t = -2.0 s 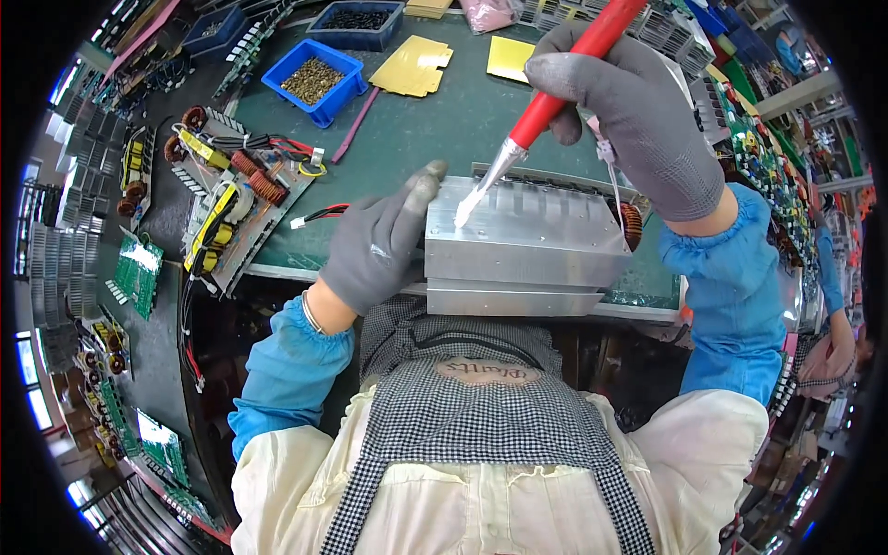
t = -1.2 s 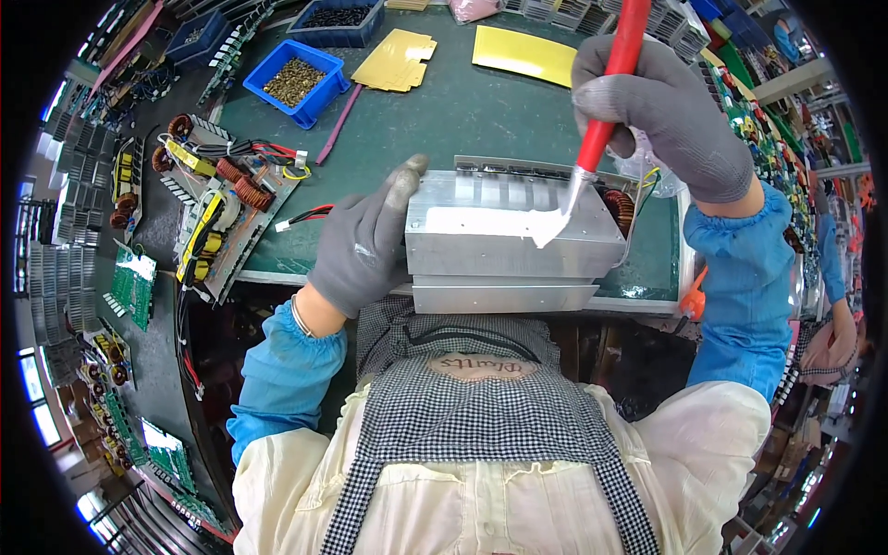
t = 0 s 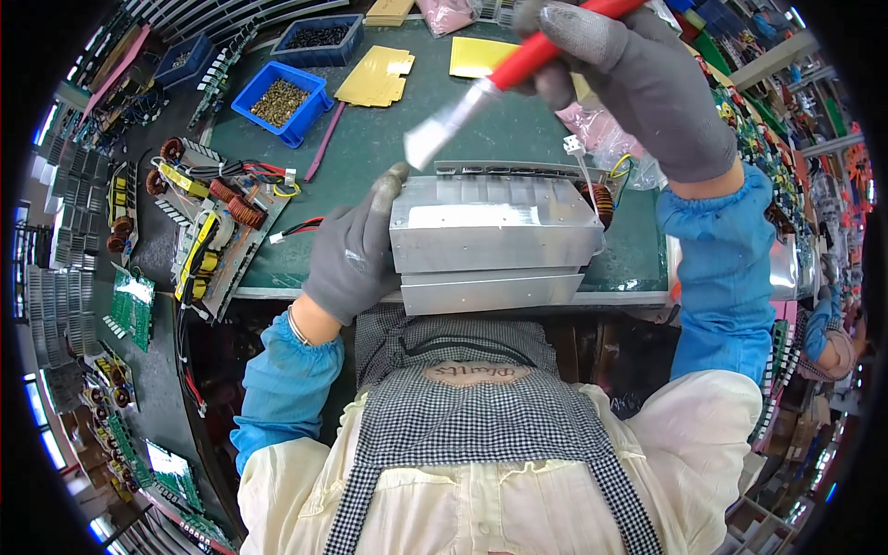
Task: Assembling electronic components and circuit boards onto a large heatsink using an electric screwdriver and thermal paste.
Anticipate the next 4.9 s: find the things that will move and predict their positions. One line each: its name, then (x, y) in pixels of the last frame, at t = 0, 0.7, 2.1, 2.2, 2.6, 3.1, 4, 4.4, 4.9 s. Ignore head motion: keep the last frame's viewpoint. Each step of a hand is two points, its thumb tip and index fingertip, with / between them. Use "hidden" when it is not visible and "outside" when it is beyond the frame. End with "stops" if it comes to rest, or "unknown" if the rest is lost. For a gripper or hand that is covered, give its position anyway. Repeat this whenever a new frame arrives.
aluminum heatsink and circuit board assembly: (494, 240) (495, 243) (494, 243) (493, 243) (494, 243) (491, 242) (492, 230) (486, 202) (486, 199)
red-handled brush: (527, 58) (586, 85) (603, 119) (574, 107) (608, 124) (610, 131) (678, 91) (652, 54) (741, 70)
left hand: (412, 256)/(395, 171) (414, 257)/(392, 174) (417, 261)/(387, 174) (417, 262)/(387, 174) (419, 263)/(388, 171) (423, 254)/(396, 179) (414, 255)/(386, 166) (417, 274)/(408, 178) (417, 277)/(404, 178)
right hand: (547, 9)/(519, 16) (601, 28)/(556, 66) (588, 67)/(582, 90) (573, 65)/(559, 91) (581, 100)/(581, 119) (605, 106)/(589, 120) (683, 69)/(654, 78) (611, 30)/(590, 18) (758, 72)/(749, 57)

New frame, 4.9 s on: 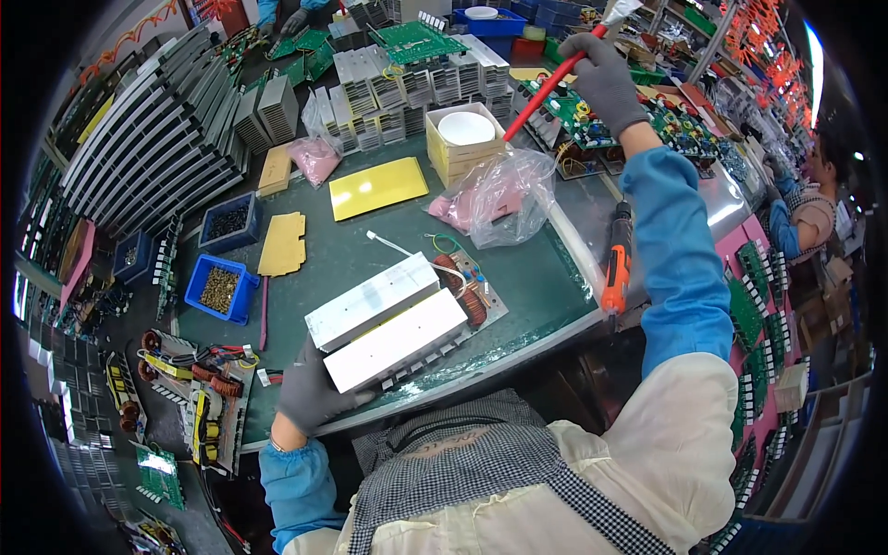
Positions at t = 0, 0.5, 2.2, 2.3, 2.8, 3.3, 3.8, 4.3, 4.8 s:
red-handled brush: (569, 65) (513, 85) (509, 106) stops
pink thermal pad strip: hidden hidden (502, 243) (478, 306) (443, 374) (456, 376) (473, 366) (422, 371) (417, 344)
pink thermal pad strip: hidden hidden hidden hidden hidden hidden (436, 393) (364, 419) (362, 400)
left hand: (372, 397)/(331, 324) (370, 397)/(333, 332) (401, 455)/(360, 346) (447, 434)/(447, 342) (441, 368)/(473, 350) (466, 397)/(485, 379) (453, 405)/(472, 394) (384, 401)/(377, 391) (386, 376)/(369, 393)
right hand: (580, 57)/(566, 49) (516, 120)/(504, 118) (529, 252)/(515, 250) (495, 321)/(480, 319) (473, 406)/(452, 348) (465, 428)/(442, 365) (469, 355)/(473, 335) (456, 365)/(467, 349) (451, 331)/(469, 326)

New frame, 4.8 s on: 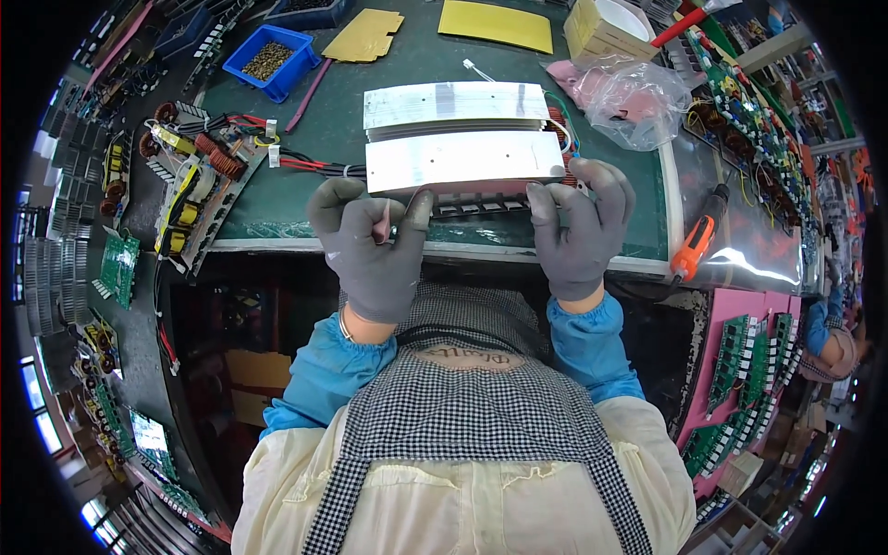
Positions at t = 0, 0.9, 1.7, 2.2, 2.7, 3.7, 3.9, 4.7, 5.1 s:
pink thermal pad strip: (479, 187) (469, 182) (465, 173) (463, 175) (462, 175) (462, 175) (462, 175) hidden hidden
pink thermal pad strip: (384, 222) (349, 205) (356, 189) (346, 189) (346, 185) (338, 189) (346, 198) (447, 38) (453, 95)
left hand: (427, 206)/(397, 217) (412, 198)/(364, 212) (415, 190)/(368, 200) (411, 190)/(364, 201) (406, 183)/(361, 196) (398, 192)/(350, 198) (399, 217)/(349, 208) (371, 51)/(387, 44) (383, 93)/(410, 88)
right hand: (532, 188)/(555, 193) (528, 181)/(576, 187) (530, 176)/(576, 178) (481, 199)/(577, 153) (429, 185)/(539, 124) (536, 198)/(633, 154) (466, 216)/(495, 149) (512, 31)/(503, 30) (518, 84)/(501, 85)

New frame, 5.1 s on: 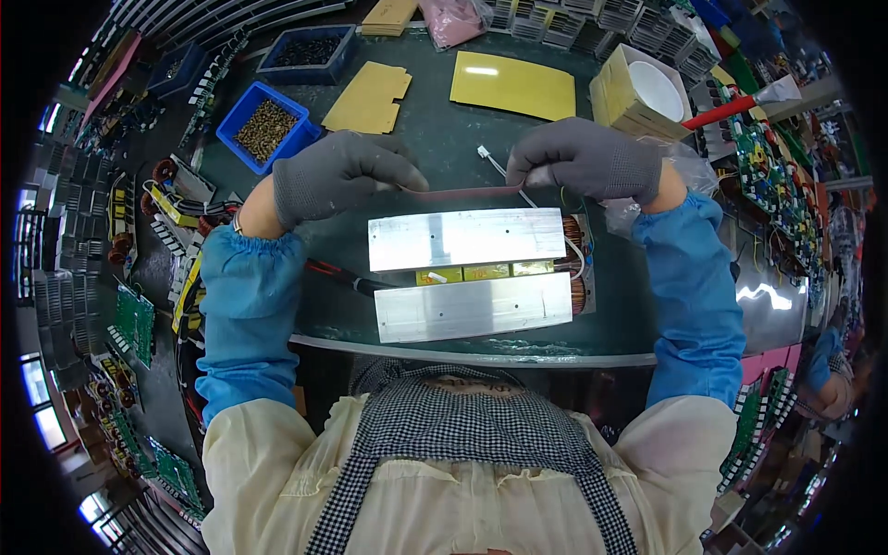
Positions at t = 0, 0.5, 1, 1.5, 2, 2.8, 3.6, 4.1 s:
left hand: (389, 192)/(418, 186) (389, 210)/(422, 208) (371, 211)/(392, 160) (400, 256)/(419, 197) (399, 253)/(417, 195) (412, 247)/(424, 193) (384, 235)/(390, 193) (325, 199)/(299, 158)
right hand: (536, 180)/(518, 179) (534, 199)/(518, 205) (564, 250)/(525, 141) (540, 261)/(527, 144) (540, 268)/(526, 151) (504, 260)/(470, 165) (562, 255)/(549, 163) (545, 124)/(516, 45)

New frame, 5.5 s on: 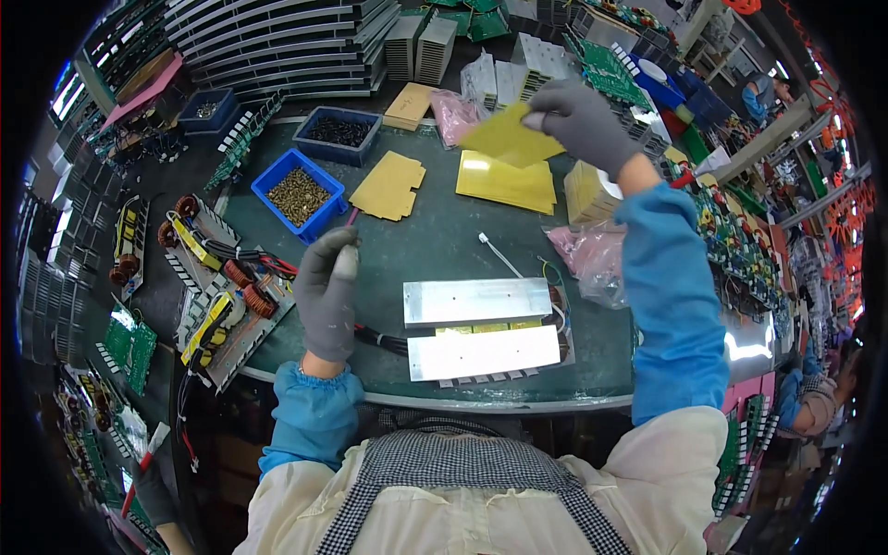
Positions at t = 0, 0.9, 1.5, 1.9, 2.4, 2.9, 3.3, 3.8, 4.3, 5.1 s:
yellow insulating sheet: (513, 136) (499, 325) (486, 325) stops
handful of black screws: hidden hidden hidden hidden hidden hidden hidden hidden (354, 117) (390, 249)
left hand: (353, 254)/(352, 235) (441, 331)/(416, 261) (414, 299)/(388, 246) (414, 304)/(392, 252) (412, 301)/(394, 254) (406, 291)/(379, 245) (354, 139)/(344, 123) (325, 134)/(322, 128) (343, 95)/(357, 92) (377, 218)/(417, 249)
right hand: (528, 121)/(526, 111) (550, 301)/(566, 250) (533, 297)/(542, 263) (536, 294)/(539, 265) (537, 295)/(540, 267) (558, 286)/(562, 255) (566, 291)/(571, 267) (563, 304)/(570, 276) (582, 284)/(581, 265) (425, 264)/(413, 211)

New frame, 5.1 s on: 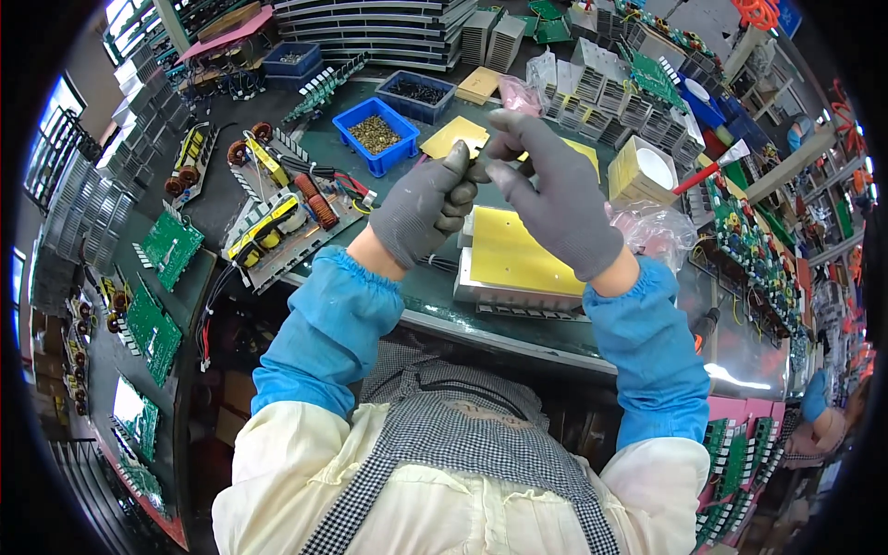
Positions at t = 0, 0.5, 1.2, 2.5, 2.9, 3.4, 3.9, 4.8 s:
small black screw: (477, 157) (509, 219) (506, 224) (508, 222) (508, 222) (508, 222) (508, 222) hidden
handful of black screws: (462, 169) (422, 187) (431, 196) (426, 196) (419, 192) (423, 194) (434, 187) (435, 201)
left hand: (456, 141)/(484, 175) (416, 183)/(427, 165) (426, 176)/(446, 174) (419, 193)/(424, 177) (414, 193)/(416, 175) (416, 185)/(428, 174) (427, 174)/(444, 164) (426, 196)/(439, 177)
right hand: (496, 170)/(495, 124) (521, 209)/(512, 182) (509, 220)/(503, 208) (570, 209)/(566, 185) (564, 221)/(560, 203) (558, 227)/(555, 213) (552, 214)/(550, 183) (524, 255)/(513, 229)

